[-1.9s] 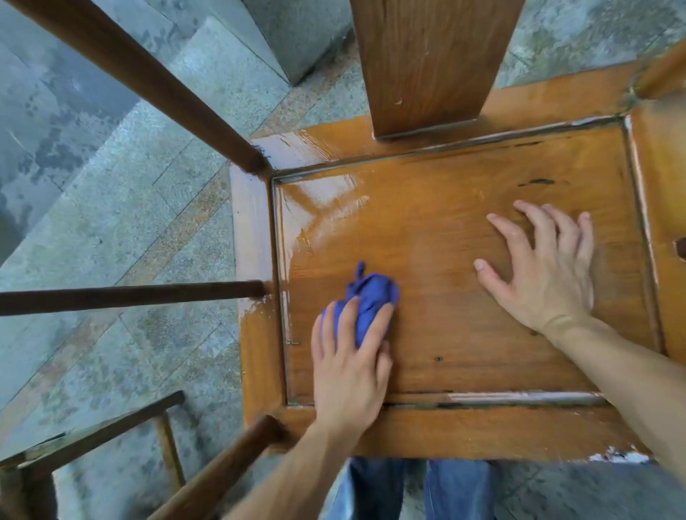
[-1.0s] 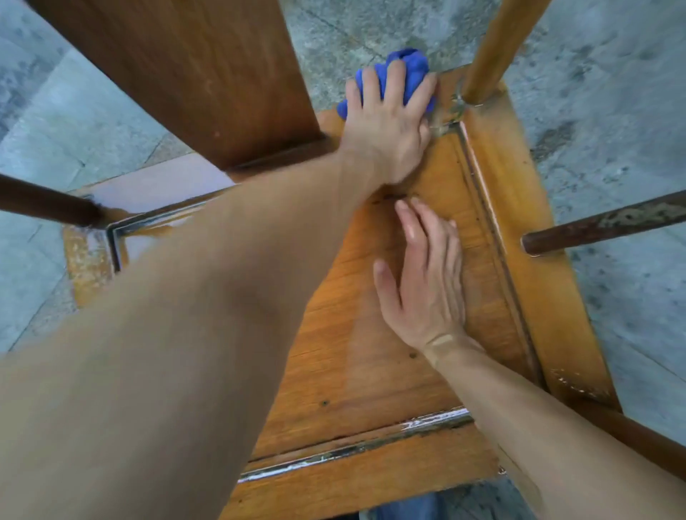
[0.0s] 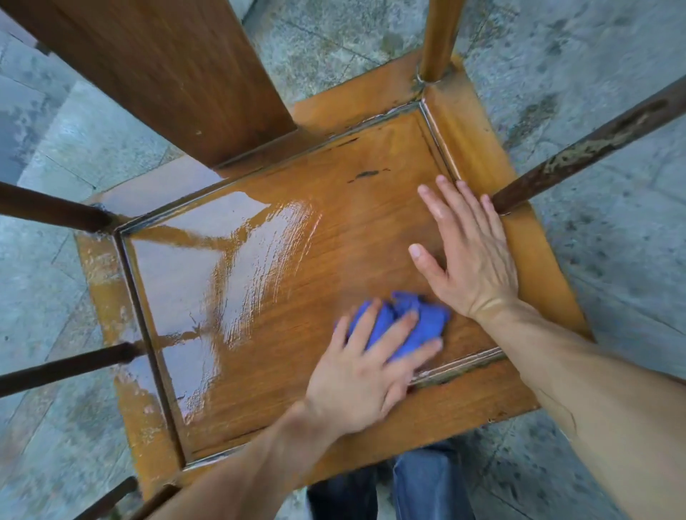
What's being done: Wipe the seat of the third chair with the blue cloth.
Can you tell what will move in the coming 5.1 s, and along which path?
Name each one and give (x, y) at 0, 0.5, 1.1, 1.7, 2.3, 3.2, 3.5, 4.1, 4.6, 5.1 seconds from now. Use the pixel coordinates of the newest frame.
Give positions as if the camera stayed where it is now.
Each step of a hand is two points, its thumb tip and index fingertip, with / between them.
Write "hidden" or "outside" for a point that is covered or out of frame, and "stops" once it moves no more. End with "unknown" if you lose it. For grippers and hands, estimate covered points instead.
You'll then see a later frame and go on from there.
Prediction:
blue cloth: (399, 326) (354, 55) (261, 298) (417, 371) (351, 55) (134, 288) (139, 229) (425, 109) (472, 81) (314, 198)
left hand: (406, 352)/(426, 314) (360, 64)/(361, 51) (289, 346)/(289, 302) (405, 445)/(447, 410) (349, 72)/(344, 68) (172, 288)/(152, 269) (183, 235)/(160, 218) (418, 143)/(426, 112) (525, 132)/(530, 126) (320, 240)/(322, 203)
right hand: (418, 240)/(431, 184) (421, 234)/(440, 180) (414, 242)/(429, 190) (460, 180)/(445, 158) (429, 227)/(434, 189) (374, 231)/(381, 187) (377, 232)/(378, 188) (395, 232)/(397, 213) (394, 228)/(402, 193) (395, 227)/(393, 215)

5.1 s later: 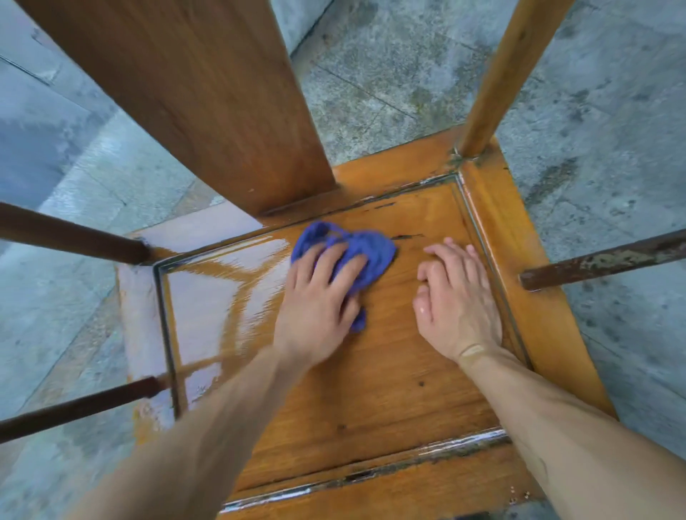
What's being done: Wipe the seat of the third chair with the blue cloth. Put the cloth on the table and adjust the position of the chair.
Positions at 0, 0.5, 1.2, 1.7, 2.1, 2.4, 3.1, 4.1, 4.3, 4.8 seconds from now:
blue cloth: (348, 255) (347, 286) (473, 185) (499, 425) (379, 475) (228, 518) hidden hidden hidden hidden
left hand: (350, 296)/(355, 260) (362, 311)/(372, 276) (475, 225)/(480, 199) (526, 497)/(526, 459) outside/(371, 496) outside/(233, 493) unknown
right hand: (426, 293)/(423, 280) (428, 290)/(426, 278) (471, 288)/(462, 280) (545, 355)/(533, 344) (546, 417)/(522, 406) (421, 454)/(403, 404) unknown

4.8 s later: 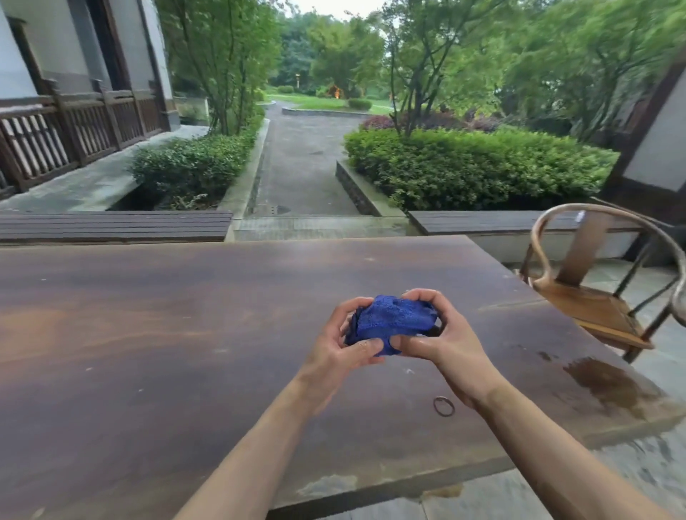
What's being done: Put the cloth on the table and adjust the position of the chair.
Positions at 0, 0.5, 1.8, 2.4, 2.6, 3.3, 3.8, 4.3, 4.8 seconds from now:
blue cloth: (391, 322) (618, 341) outside (631, 335) (615, 363) (610, 374) (610, 374) (610, 374) hidden
left hand: (382, 344)/(374, 305) (603, 358)/(597, 320) (680, 309)/(679, 290) (623, 342)/(622, 325) (608, 371)/(606, 355) (637, 320)/(629, 310) outside/(683, 242) outside outside
right hand: (395, 345)/(403, 307) (627, 361)/(646, 330) outside (636, 346)/(636, 331) (624, 375)/(620, 359) (665, 323)/(662, 316) outside outside outside

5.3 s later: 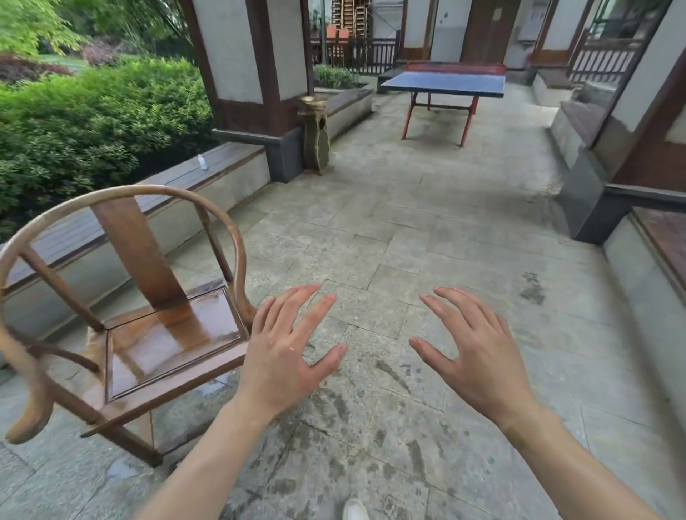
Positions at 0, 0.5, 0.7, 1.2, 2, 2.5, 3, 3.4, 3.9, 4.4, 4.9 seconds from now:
left hand: (343, 331)/(329, 289) (343, 233)/(329, 207) (346, 215)/(333, 192) (345, 162)/(332, 148) (272, 126)/(259, 117) (238, 117)/(223, 109) (184, 124)/(166, 120) (139, 131)/(119, 129) (129, 159)/(116, 156) (160, 210)/(158, 211) (204, 285)/(209, 289)
right hand: (416, 331)/(425, 292) (380, 226)/(388, 206) (374, 208)/(381, 192) (369, 160)/(371, 150) (289, 122)/(288, 114) (252, 111)/(247, 103) (190, 117)/(180, 112) (138, 125)/(122, 120) (116, 153)/(97, 154) (124, 210)/(112, 217) (163, 294)/(151, 303)

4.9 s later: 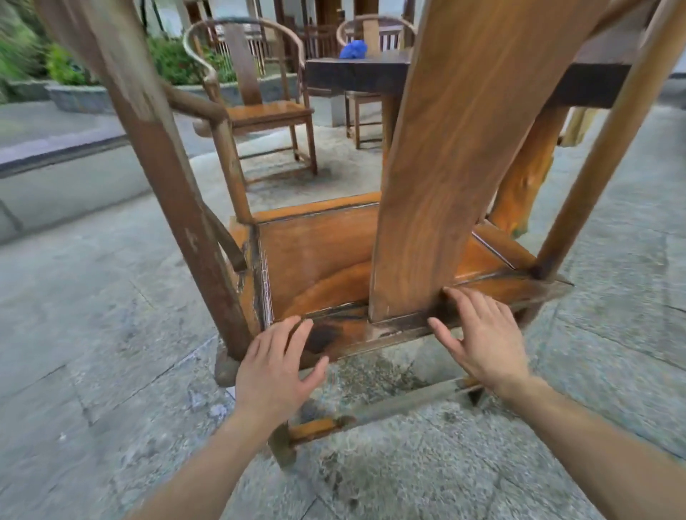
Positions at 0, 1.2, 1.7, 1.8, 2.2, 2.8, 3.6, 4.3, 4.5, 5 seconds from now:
wooden round-back armchair: (375, 257) (353, 240) (360, 238) (358, 237) (354, 234) (349, 222) (349, 202) stops
left hand: (324, 357)/(306, 326) (259, 313)/(253, 282) (253, 307)/(249, 278) (254, 307)/(250, 277) (247, 299)/(245, 265) (240, 261)/(238, 225) (242, 211)/(246, 185) (231, 193)/(237, 176) (208, 176)/(216, 156) outside
right hand: (433, 319)/(450, 296) (359, 295)/(395, 288) (351, 290)/(388, 283) (350, 289)/(388, 281) (335, 281)/(375, 273) (308, 257)/(342, 235) (283, 212)/(316, 201) (266, 210)/(300, 198) (229, 184)/(263, 166) outside

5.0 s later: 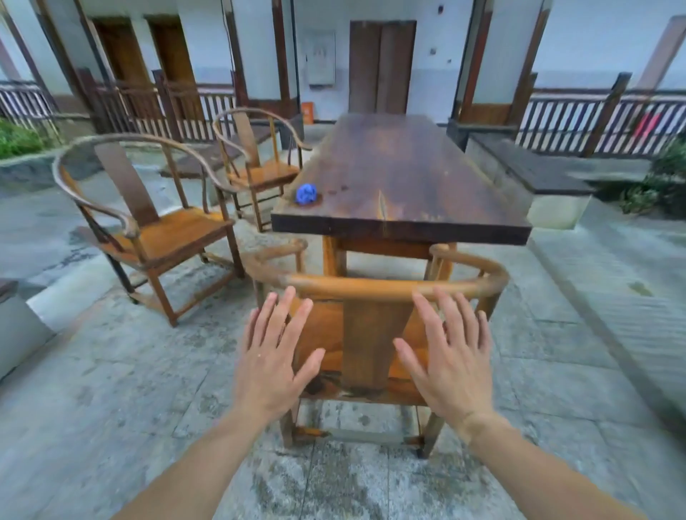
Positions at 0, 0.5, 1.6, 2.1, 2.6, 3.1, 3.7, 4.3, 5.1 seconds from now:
left hand: (316, 344)/(304, 297) (181, 241)/(149, 161) outside outside outside outside outside outside (40, 86)/(37, 75)
right hand: (403, 339)/(421, 296) (402, 228)/(432, 158) (15, 139)/(37, 102) (5, 120)/(21, 98) outside outside outside outside (65, 88)/(73, 80)

